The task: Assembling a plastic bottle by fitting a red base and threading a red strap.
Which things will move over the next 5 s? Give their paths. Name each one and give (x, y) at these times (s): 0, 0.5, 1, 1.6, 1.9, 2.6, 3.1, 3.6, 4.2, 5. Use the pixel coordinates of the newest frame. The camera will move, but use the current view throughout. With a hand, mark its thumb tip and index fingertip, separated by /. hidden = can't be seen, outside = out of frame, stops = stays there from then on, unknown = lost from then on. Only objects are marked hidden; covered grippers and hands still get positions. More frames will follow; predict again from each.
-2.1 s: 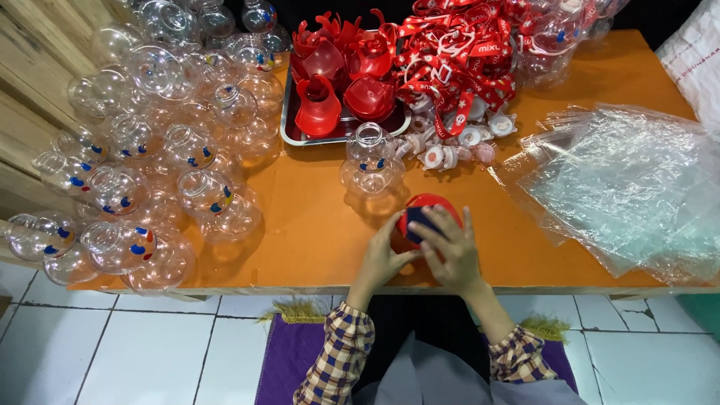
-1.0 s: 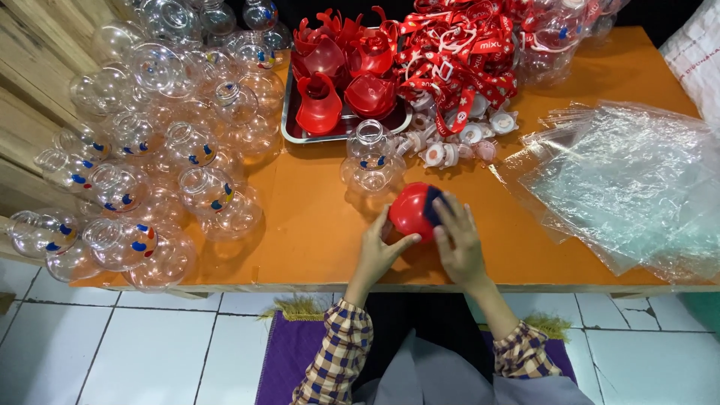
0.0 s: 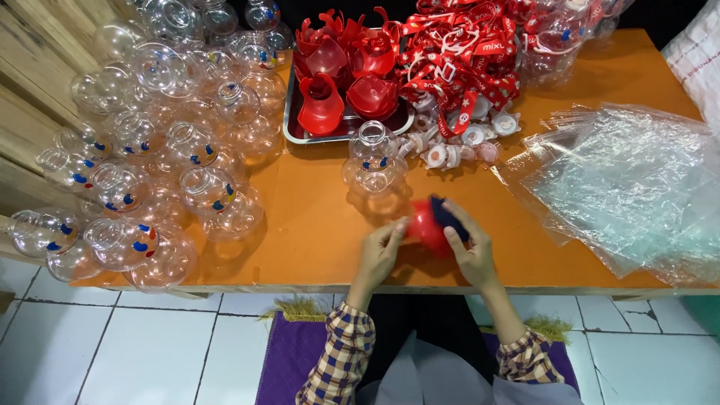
red plastic bottle base: (431, 226) (429, 249) (412, 227) (425, 235) (412, 226) (407, 226) (413, 220) (422, 222) (424, 223) (410, 223)
dark blue cloth: (449, 218) (434, 220) (439, 226) (439, 216) (418, 229) (434, 212) (438, 219) (410, 234) (411, 224) (430, 225)
left hand: (406, 223)/(411, 235) (427, 253)/(421, 208) (431, 248)/(393, 211) (435, 270)/(413, 210) (425, 257)/(397, 204) (416, 249)/(389, 207) (413, 241)/(390, 207) (418, 251)/(395, 211) (408, 242)/(400, 207) (407, 241)/(389, 206)
right hand: (446, 228)/(444, 204) (446, 218)/(432, 208) (435, 232)/(432, 217) (449, 221)/(434, 206) (419, 250)/(405, 234) (450, 223)/(430, 205) (435, 242)/(429, 216) (403, 257)/(389, 241) (402, 244)/(394, 225) (430, 243)/(417, 222)

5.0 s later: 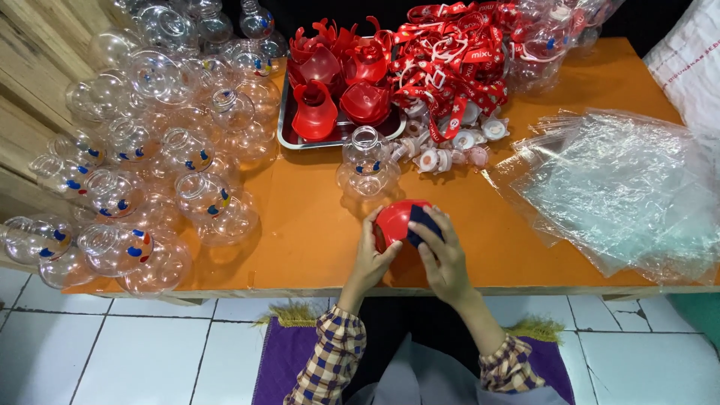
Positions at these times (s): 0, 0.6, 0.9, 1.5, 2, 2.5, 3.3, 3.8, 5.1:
red plastic bottle base: (404, 224) (409, 234) (403, 240) (417, 227) (404, 243) (409, 237) (414, 241) (410, 239) (410, 230)
dark blue cloth: (423, 225) (418, 213) (412, 226) (401, 219) (404, 210) (409, 207) (419, 215) (436, 222) (474, 198)
left hand: (401, 242)/(382, 207) (417, 267)/(394, 213) (422, 270)/(399, 216) (404, 271)/(390, 238) (418, 269)/(395, 243) (426, 266)/(392, 241) (421, 272)/(388, 244) (421, 269)/(388, 243) (411, 259)/(377, 239)
right hand: (423, 243)/(410, 222) (425, 221)/(407, 208) (410, 238)/(394, 227) (395, 238)/(383, 218) (399, 217)/(392, 208) (416, 208)/(402, 201) (426, 218)/(408, 206) (440, 238)/(430, 210) (484, 194)/(474, 186)

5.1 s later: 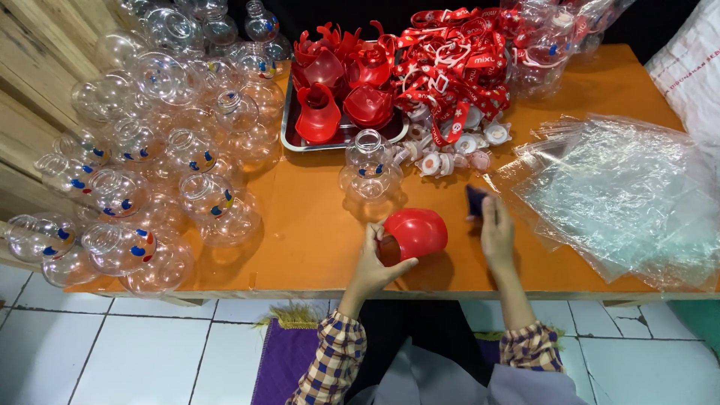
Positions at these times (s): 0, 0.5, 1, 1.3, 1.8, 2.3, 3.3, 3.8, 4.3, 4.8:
red plastic bottle base: (413, 235) (410, 236) (400, 228) (407, 230) (432, 172) (444, 177) (401, 180) (391, 184) stops
dark blue cloth: (477, 204) (469, 188) (457, 190) stops
clear snowman-shaped bottle: (370, 170) (370, 170) (370, 170) (370, 170) (370, 170) (370, 170) (395, 218) (393, 215) (397, 214) (401, 209)
left hand: (414, 263)/(380, 243) (416, 262)/(382, 243) (411, 251)/(377, 237) (413, 253)/(385, 237) (406, 241)/(389, 236) (384, 199)/(328, 147) (401, 247)/(379, 195) (399, 248)/(380, 185) (403, 245)/(379, 188) (408, 235)/(382, 193)
right hand: (487, 200)/(476, 192) (462, 197)/(476, 175) (418, 248)/(420, 220) (426, 219)/(424, 207) (452, 167)/(456, 155) (456, 173)/(466, 167) (413, 180)/(411, 163) (414, 181)/(404, 158) (408, 185)/(403, 160) (407, 183)/(402, 162)

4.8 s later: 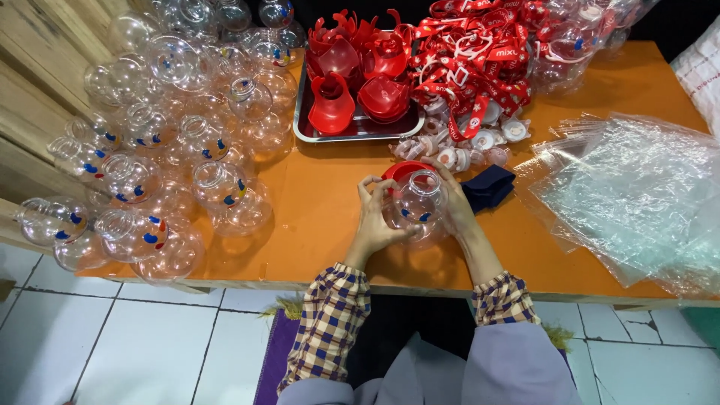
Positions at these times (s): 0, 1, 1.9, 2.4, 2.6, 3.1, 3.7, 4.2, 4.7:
clear snowman-shaped bottle: (417, 205) (412, 202) (406, 190) (405, 191) (398, 187) (400, 191) (400, 189) (394, 186) (401, 188)
white bottle cap: hidden hidden hidden hidden hidden hidden (452, 151) (456, 147) (444, 108)
left hand: (424, 232)/(399, 188) (417, 226)/(393, 185) (412, 215)/(378, 178) (419, 225)/(383, 177) (412, 219)/(370, 177) (415, 222)/(374, 179) (415, 221)/(378, 182) (412, 214)/(372, 179) (417, 222)/(377, 181)
right hand: (426, 179)/(421, 156) (431, 185)/(426, 179) (453, 184)/(441, 164) (450, 190)/(428, 176) (439, 196)/(425, 180) (458, 168)/(453, 155) (448, 162)/(448, 152) (450, 158)/(459, 151) (450, 113)/(462, 111)

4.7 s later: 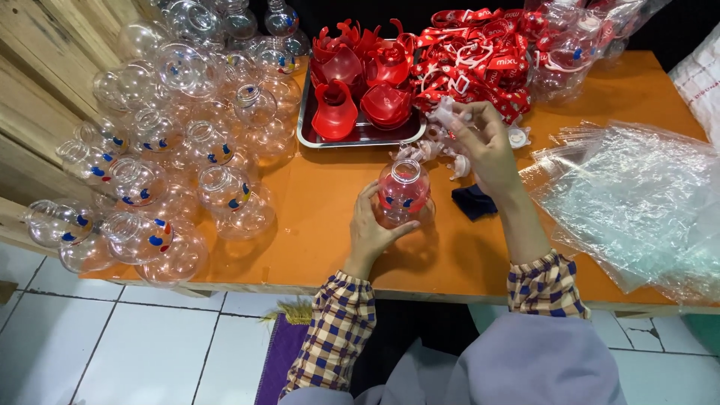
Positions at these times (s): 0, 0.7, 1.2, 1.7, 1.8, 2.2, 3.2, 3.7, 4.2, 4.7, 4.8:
white bottle cap: (446, 115) (404, 165) stops
right hand: (451, 120)/(463, 118) (403, 179)/(395, 162) (400, 186)/(402, 172) (395, 184)/(402, 171) (399, 184)/(400, 171) (416, 191)/(406, 183) (403, 187)/(409, 171) (389, 176)/(413, 167) (402, 188)/(408, 166) (395, 189)/(407, 169) (396, 187)/(410, 167)

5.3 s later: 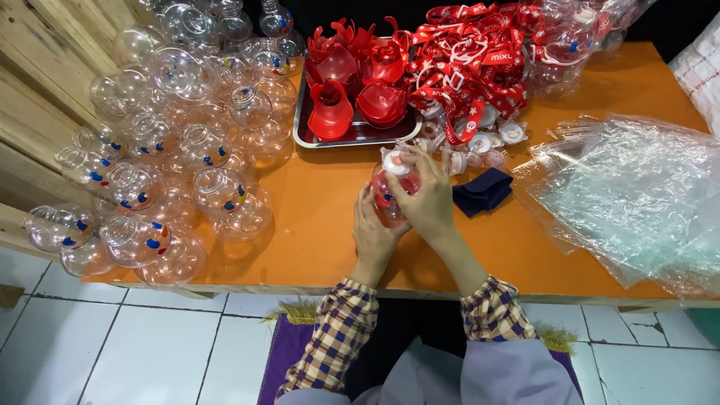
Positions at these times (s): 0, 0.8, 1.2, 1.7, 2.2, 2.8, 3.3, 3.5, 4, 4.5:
red plastic bottle base: (391, 191) (351, 155) stops
clear snowman-shaped bottle: (391, 196) (351, 157) stops
white bottle cap: (397, 161) (347, 126) stops
red strap with white ring: hidden hidden hidden hidden hidden hidden (463, 111) (468, 91) (425, 174) (419, 203)
left hand: (417, 217)/(375, 191) (377, 178)/(328, 156) (383, 189)/(345, 166) (407, 215)/(396, 188) (416, 218)/(406, 189) (415, 217)/(407, 195) (415, 217)/(406, 197) (415, 211)/(406, 192) (418, 223)/(407, 186) (415, 228)/(413, 194)
right hand: (385, 176)/(400, 160) (439, 163)/(450, 147) (451, 168)/(457, 148) (451, 176)/(454, 169) (460, 127)/(464, 112) (470, 109)/(479, 91) (469, 106)/(469, 104) (489, 68)/(483, 68) (421, 194)/(406, 191) (417, 251)/(428, 244)

